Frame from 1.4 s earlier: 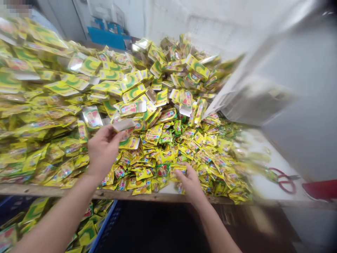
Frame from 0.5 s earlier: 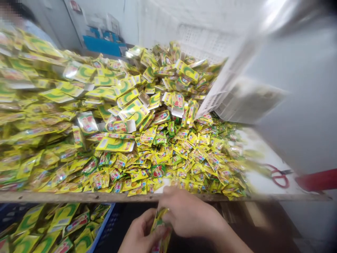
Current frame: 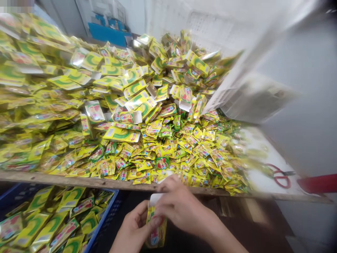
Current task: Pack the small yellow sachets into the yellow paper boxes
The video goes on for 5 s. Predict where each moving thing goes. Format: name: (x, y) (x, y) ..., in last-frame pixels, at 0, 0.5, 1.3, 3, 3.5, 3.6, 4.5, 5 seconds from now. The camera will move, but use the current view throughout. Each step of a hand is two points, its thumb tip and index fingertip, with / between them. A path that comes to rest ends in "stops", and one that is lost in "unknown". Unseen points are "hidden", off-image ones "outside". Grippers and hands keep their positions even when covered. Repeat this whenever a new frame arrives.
yellow paper box: hidden hidden hidden (120, 155) (155, 182) (161, 191) (160, 218) (157, 223)
small yellow-green sachet: hidden hidden hidden (165, 150) (182, 154) (178, 159) (162, 185) (156, 198)
left hand: (163, 216)/(164, 209) (154, 204)/(157, 203) (156, 198)/(157, 192) (111, 163)/(115, 151) (153, 192)/(150, 189) (155, 201)/(149, 203) (164, 210)/(164, 200) (165, 213)/(165, 207)
right hand: (157, 212)/(157, 215) (162, 202)/(159, 204) (159, 197)/(159, 197) (164, 158)/(166, 157) (180, 155)/(182, 155) (177, 160)/(179, 160) (162, 195)/(162, 183) (160, 196)/(157, 191)

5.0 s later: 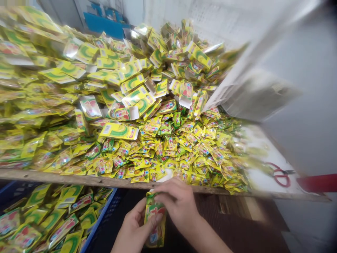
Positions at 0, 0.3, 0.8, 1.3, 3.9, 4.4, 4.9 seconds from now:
yellow paper box: (120, 131) (120, 131) (120, 131) (120, 131) (114, 128) (150, 171) (163, 158)
small yellow-green sachet: hidden hidden hidden hidden (167, 142) (176, 156) (182, 170)
left hand: (163, 213)/(163, 207) (166, 217)/(165, 203) (165, 224)/(167, 204) (148, 199)/(160, 199) (114, 132)/(114, 125) (156, 171)/(155, 158) (163, 159)/(162, 152)
right hand: (158, 196)/(155, 191) (161, 199)/(165, 199) (153, 238)/(157, 221) (166, 200)/(166, 195) (170, 149)/(169, 141) (176, 159)/(174, 150) (184, 171)/(185, 164)

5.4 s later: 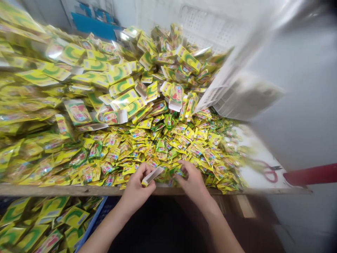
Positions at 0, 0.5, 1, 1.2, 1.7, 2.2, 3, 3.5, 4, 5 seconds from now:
yellow paper box: (152, 176) (159, 170) (156, 169) (155, 171) (158, 171) (161, 173) (161, 177) hidden hidden hidden
small yellow-green sachet: (176, 173) (166, 161) (160, 162) (154, 165) hidden hidden hidden hidden hidden hidden
left hand: (156, 181)/(153, 178) (164, 170)/(166, 164) (160, 174)/(162, 164) (161, 174)/(161, 162) (156, 170)/(159, 162) (159, 170)/(163, 161) (159, 177)/(162, 172) unknown
right hand: (179, 175)/(177, 165) (171, 164)/(167, 157) (162, 164)/(158, 158) (158, 167)/(156, 169) (167, 164)/(163, 161) (164, 169)/(167, 165) (167, 174)/(162, 171) (165, 143)/(161, 141) (154, 167)/(153, 163) (172, 169)/(171, 166)

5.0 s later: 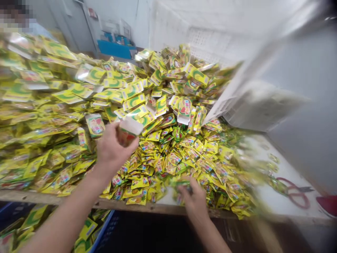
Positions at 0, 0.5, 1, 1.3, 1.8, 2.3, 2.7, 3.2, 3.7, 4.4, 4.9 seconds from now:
yellow paper box: (128, 131) (170, 179) (168, 187) (169, 189) (171, 192) (167, 190) (166, 191) hidden hidden hidden hidden
small yellow-green sachet: (182, 185) (176, 177) hidden hidden hidden hidden hidden hidden hidden hidden hidden
small yellow-green sachet: hidden hidden hidden hidden hidden hidden hidden (178, 135) (171, 165) (157, 182) (205, 178)
left hand: (139, 142)/(128, 129) (175, 184)/(170, 172) (172, 191)/(172, 180) (171, 191)/(171, 180) (168, 187)/(172, 180) (166, 183)/(168, 179) (166, 191)/(170, 189) unknown
right hand: (181, 185)/(180, 182) (178, 178)/(173, 174) (168, 187)/(167, 189) (168, 192)/(166, 189) (172, 188)/(171, 184) (171, 183)/(171, 180) (173, 190)/(170, 187) (179, 142)/(174, 135) (174, 165)/(169, 163) (156, 184)/(161, 177) (201, 177)/(199, 177)

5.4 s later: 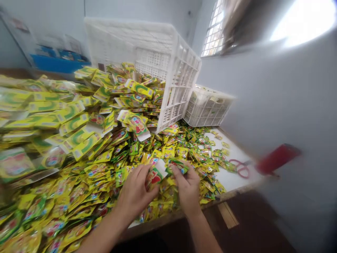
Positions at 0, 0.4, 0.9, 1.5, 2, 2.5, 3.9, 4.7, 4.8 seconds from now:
yellow paper box: (155, 175) (130, 201) (116, 218) (120, 216) (116, 216) (114, 218) hidden hidden hidden
small yellow-green sachet: (177, 167) (137, 195) hidden hidden hidden hidden hidden hidden hidden
small yellow sachet: hidden hidden hidden hidden hidden hidden (124, 184) (126, 182) (134, 184)
left hand: (156, 182)/(155, 165) (136, 206)/(130, 191) (124, 219)/(128, 205) (112, 213)/(124, 203) (114, 209)/(117, 199) (115, 215)/(119, 208) (44, 242)/(47, 233) (123, 188)/(123, 185) (132, 188)/(134, 185)
right hand: (175, 168)/(174, 164) (137, 198)/(135, 199) (119, 219)/(122, 221) (128, 204)/(128, 201) (118, 207)/(120, 201) (122, 209)/(117, 208) (124, 183)/(125, 176) (126, 185)/(129, 178) (135, 185)/(139, 181)

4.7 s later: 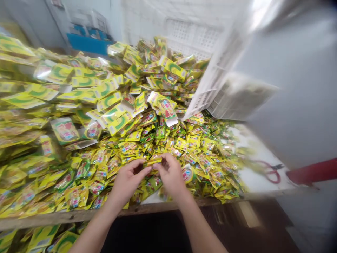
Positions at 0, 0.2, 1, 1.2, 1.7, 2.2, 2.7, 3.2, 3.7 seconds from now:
yellow paper box: (187, 174) (181, 174) (149, 179) (151, 185) (148, 191) (149, 189) (150, 192) (146, 194) (144, 190)
small yellow sachet: (153, 162) (162, 165) (161, 186) (167, 176) hidden hidden hidden hidden hidden
left hand: (151, 167)/(150, 164) (160, 169)/(161, 166) (145, 183)/(144, 167) (149, 186)/(145, 173) (150, 189)/(147, 172) (151, 191)/(151, 180) (146, 187)/(151, 181) (143, 191)/(146, 185) (146, 180)/(147, 172)
right hand: (154, 165)/(156, 159) (164, 167)/(167, 164) (161, 187)/(162, 184) (164, 178)/(164, 177) (158, 184)/(153, 185) (148, 191)/(150, 188) (160, 179)/(158, 176) (155, 190)/(153, 187) (149, 180)/(150, 177)

